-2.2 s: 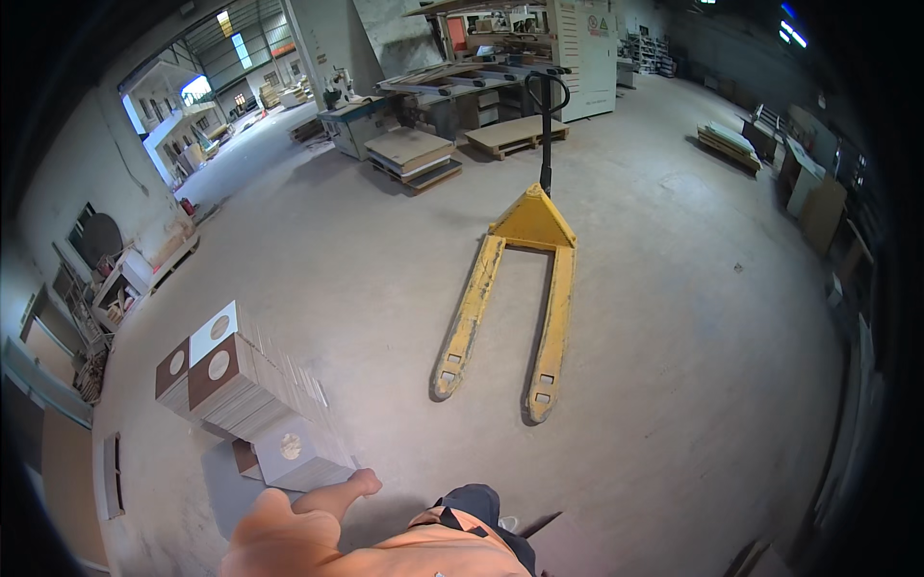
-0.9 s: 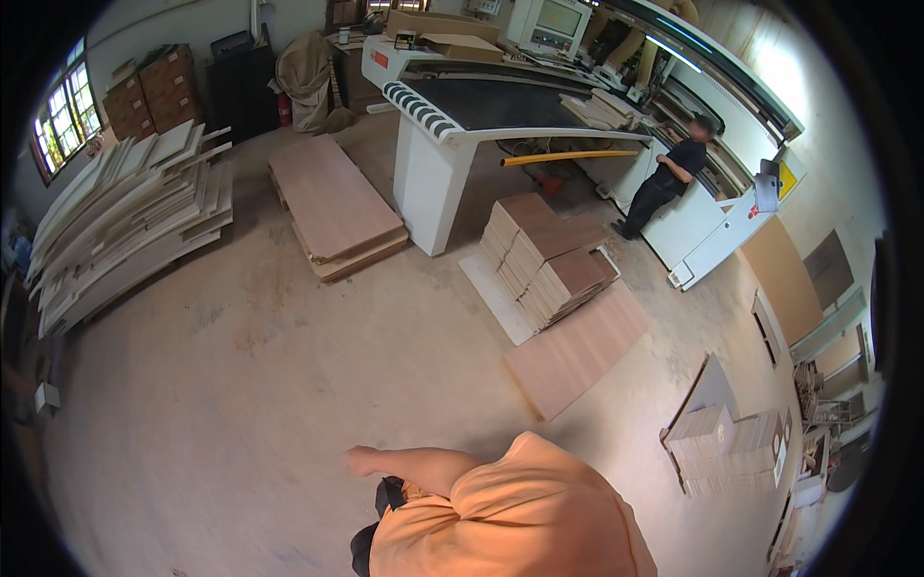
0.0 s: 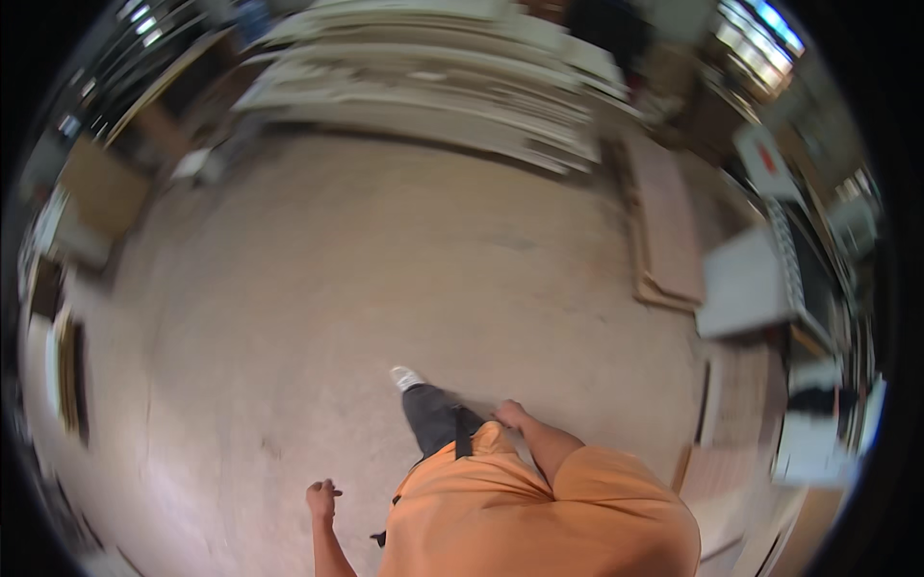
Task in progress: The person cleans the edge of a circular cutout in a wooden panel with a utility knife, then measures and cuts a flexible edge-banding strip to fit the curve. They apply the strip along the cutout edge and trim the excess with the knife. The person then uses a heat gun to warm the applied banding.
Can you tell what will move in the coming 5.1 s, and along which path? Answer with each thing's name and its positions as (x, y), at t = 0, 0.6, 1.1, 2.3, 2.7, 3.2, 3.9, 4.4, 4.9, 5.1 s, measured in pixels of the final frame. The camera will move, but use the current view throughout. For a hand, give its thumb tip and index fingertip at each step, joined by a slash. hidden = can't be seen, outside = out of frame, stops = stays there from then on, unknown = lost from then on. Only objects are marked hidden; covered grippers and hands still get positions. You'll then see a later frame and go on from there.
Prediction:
left hand: (330, 482)/(335, 489) (304, 451)/(313, 454) (130, 281)/(135, 290) (103, 234)/(105, 239) (112, 235)/(113, 239) (112, 212)/(113, 217) (109, 196)/(107, 201) (109, 178)/(107, 184) (113, 151)/(112, 156) (112, 139)/(114, 138)
right hand: (491, 414)/(498, 422) (268, 255)/(274, 259) (278, 267)/(282, 266) (168, 193)/(174, 193) (137, 154)/(140, 156) (117, 164)/(121, 163) (101, 160)/(105, 159) (111, 160)/(114, 159) (116, 160)/(119, 159) (117, 159)/(121, 159)

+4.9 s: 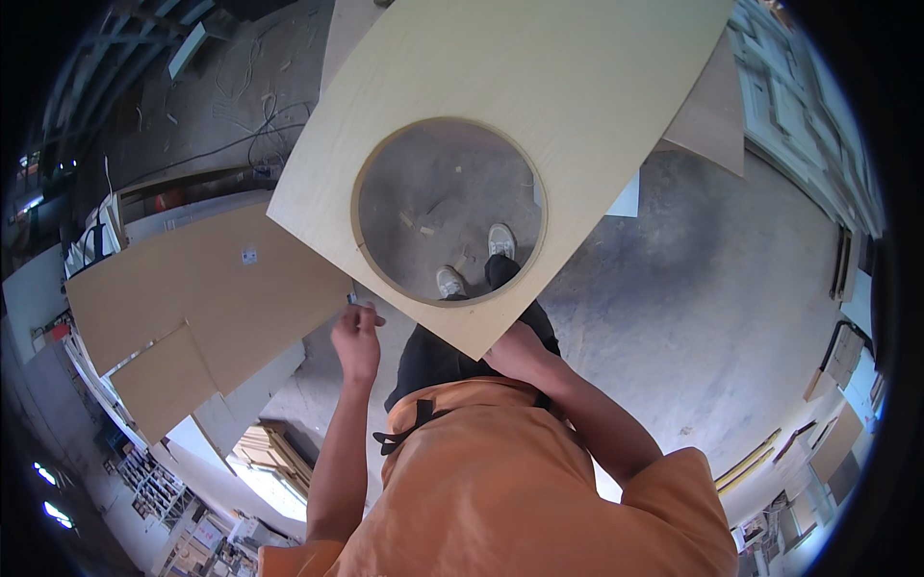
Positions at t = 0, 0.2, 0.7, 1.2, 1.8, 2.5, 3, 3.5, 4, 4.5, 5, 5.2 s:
light wooden panel with circular cutout: (537, 61) (537, 61) (537, 61) (537, 61) (537, 61) (544, 68) (539, 67) (540, 58) (522, 59) (521, 73) stops
left hand: (369, 307)/(372, 316) (347, 287)/(346, 275) (355, 243)/(363, 213) (365, 320)/(358, 311) (372, 337)/(362, 334) (351, 234)/(333, 261) (346, 248)/(350, 272) (349, 265)/(354, 276) (340, 243)/(350, 259) (307, 211)/(319, 226) (308, 218)/(318, 229) (305, 219)/(321, 223)
right hand: (476, 341)/(472, 325) (479, 336)/(484, 319) (437, 347)/(451, 335) (443, 360)/(458, 339) (406, 404)/(408, 381) (440, 416)/(432, 386) (440, 419)/(430, 388) (420, 414)/(414, 385) (393, 297)/(399, 263) (370, 283)/(389, 250) (345, 264)/(382, 240) (359, 240)/(399, 227)

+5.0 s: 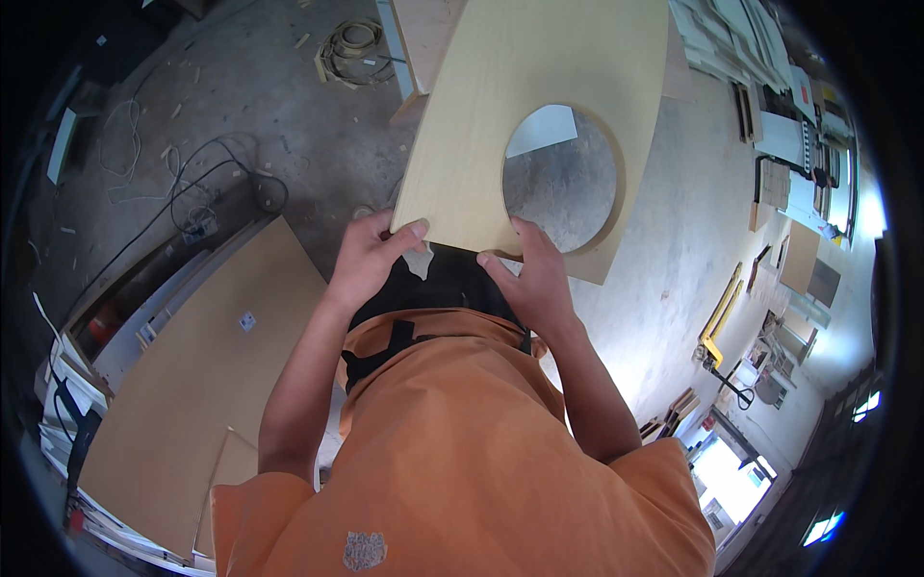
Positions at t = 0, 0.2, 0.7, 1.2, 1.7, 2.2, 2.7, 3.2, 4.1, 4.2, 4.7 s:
light wooden panel with circular cutout: (563, 61) (562, 61) (556, 62) (555, 72) (554, 68) (562, 57) (553, 52) (573, 45) (560, 53) (558, 45) (565, 36)
left hand: (422, 225)/(421, 236) (422, 227)/(424, 228) (423, 237)/(426, 234) (423, 243)/(426, 230) (419, 241)/(426, 228) (413, 234)/(411, 229) (434, 135)/(401, 169) (430, 126)/(403, 164) (433, 118)/(399, 145) (435, 121)/(401, 142) (372, 173)/(366, 197)
right hand: (490, 255)/(508, 221) (500, 227)/(517, 205) (510, 156)/(507, 165) (517, 157)/(504, 163) (504, 155)/(508, 174) (489, 178)/(494, 188) (479, 207)/(488, 202) (483, 231)/(494, 227) (506, 229)/(516, 229) (505, 228)/(516, 224) (506, 216)/(516, 211)

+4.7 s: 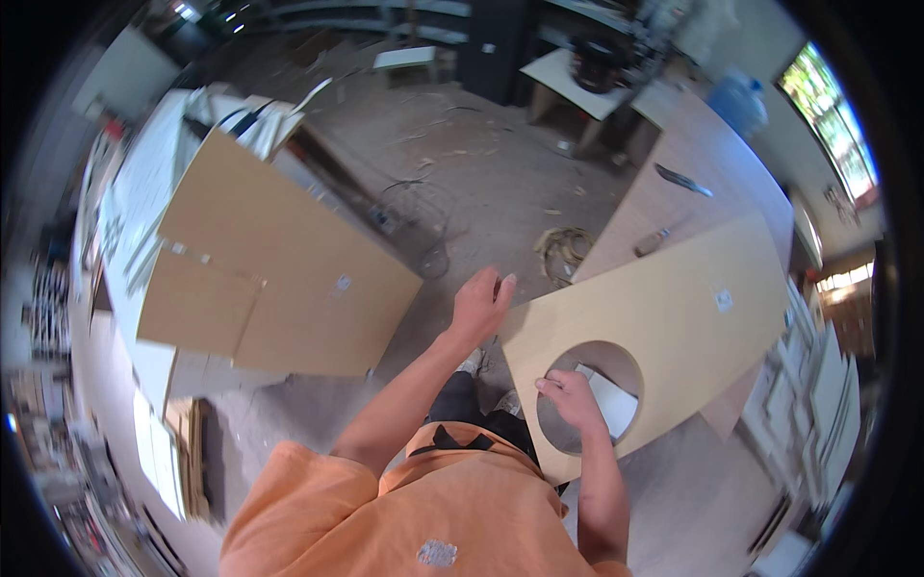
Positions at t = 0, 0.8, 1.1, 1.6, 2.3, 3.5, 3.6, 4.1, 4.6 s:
left hand: (514, 284)/(497, 293) (500, 353)/(495, 370) (519, 344)/(511, 358) (520, 346)/(513, 357) (520, 345)/(515, 359) (518, 342)/(517, 351) (518, 339)/(514, 350) (516, 335)/(509, 355) (514, 336)/(509, 348)
right hand: (540, 384)/(546, 393) (555, 378)/(548, 379) (534, 381)/(532, 389) (537, 377)/(544, 380) (538, 378)/(548, 383) (533, 367)/(530, 379) (534, 363)/(531, 378) (531, 366)/(538, 385) (540, 375)/(532, 383)

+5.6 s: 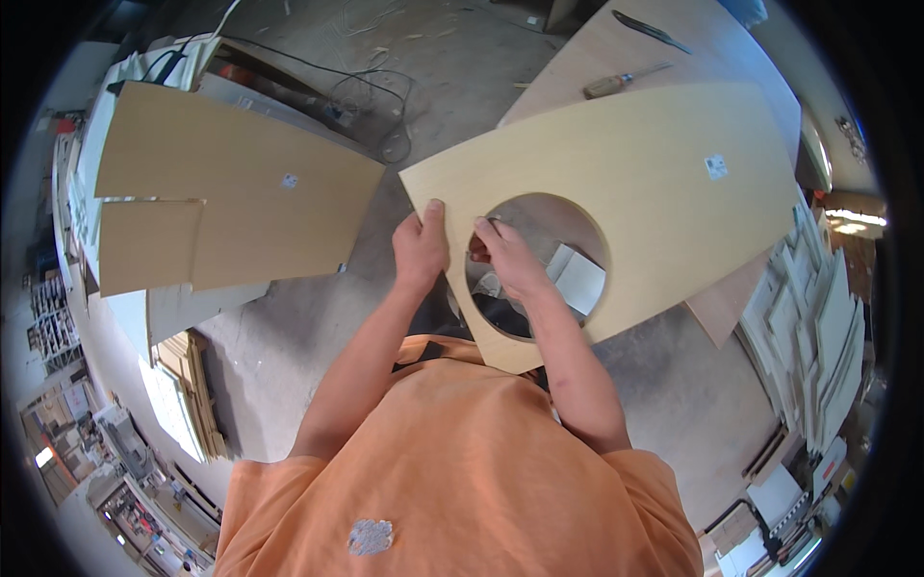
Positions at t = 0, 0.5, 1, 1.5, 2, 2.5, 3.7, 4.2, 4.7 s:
dark utility knife: (651, 32) (651, 32) (651, 32) (651, 32) (651, 32) (651, 32) (651, 32) (657, 38) (578, 110)
left hand: (436, 205)/(441, 224) (445, 204)/(447, 218) (442, 204)/(444, 222) (441, 201)/(442, 212) (435, 221)/(414, 239) (428, 162)/(404, 167) (480, 242)/(481, 245) (631, 31)/(628, 20) (516, 106)/(521, 107)
right hand: (481, 219)/(467, 230) (485, 225)/(477, 242) (481, 226)/(470, 240) (479, 241)/(485, 250) (468, 244)/(473, 265) (477, 239)/(481, 255) (413, 314)/(424, 322) (480, 234)/(494, 241) (472, 230)/(502, 244)

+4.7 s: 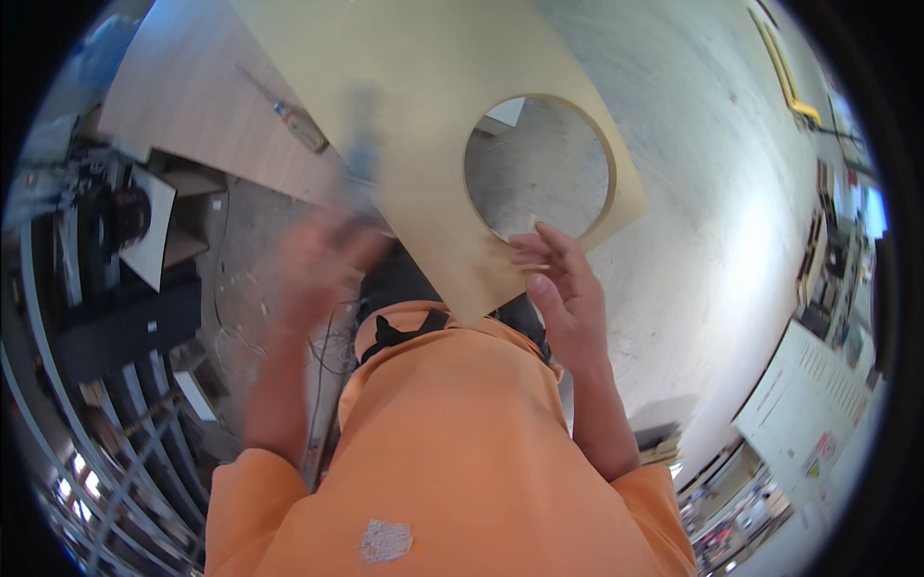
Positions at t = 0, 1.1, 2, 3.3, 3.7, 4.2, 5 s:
light wooden panel with circular cutout: (426, 65) (437, 77) (438, 93) (441, 88) stops
dark utility knife: (358, 170) (568, 258) (552, 255) (595, 178) (549, 250) (552, 251) (544, 253)
left hand: (369, 237)/(367, 228) (425, 254)/(418, 275) (434, 255)/(428, 258) (438, 247)/(432, 247) stops
right hand: (534, 271)/(539, 235) (590, 279)/(589, 274) (582, 277)/(578, 267) (568, 229)/(569, 225) (578, 266)/(581, 260) (581, 268)/(581, 261) (571, 266)/(573, 258)

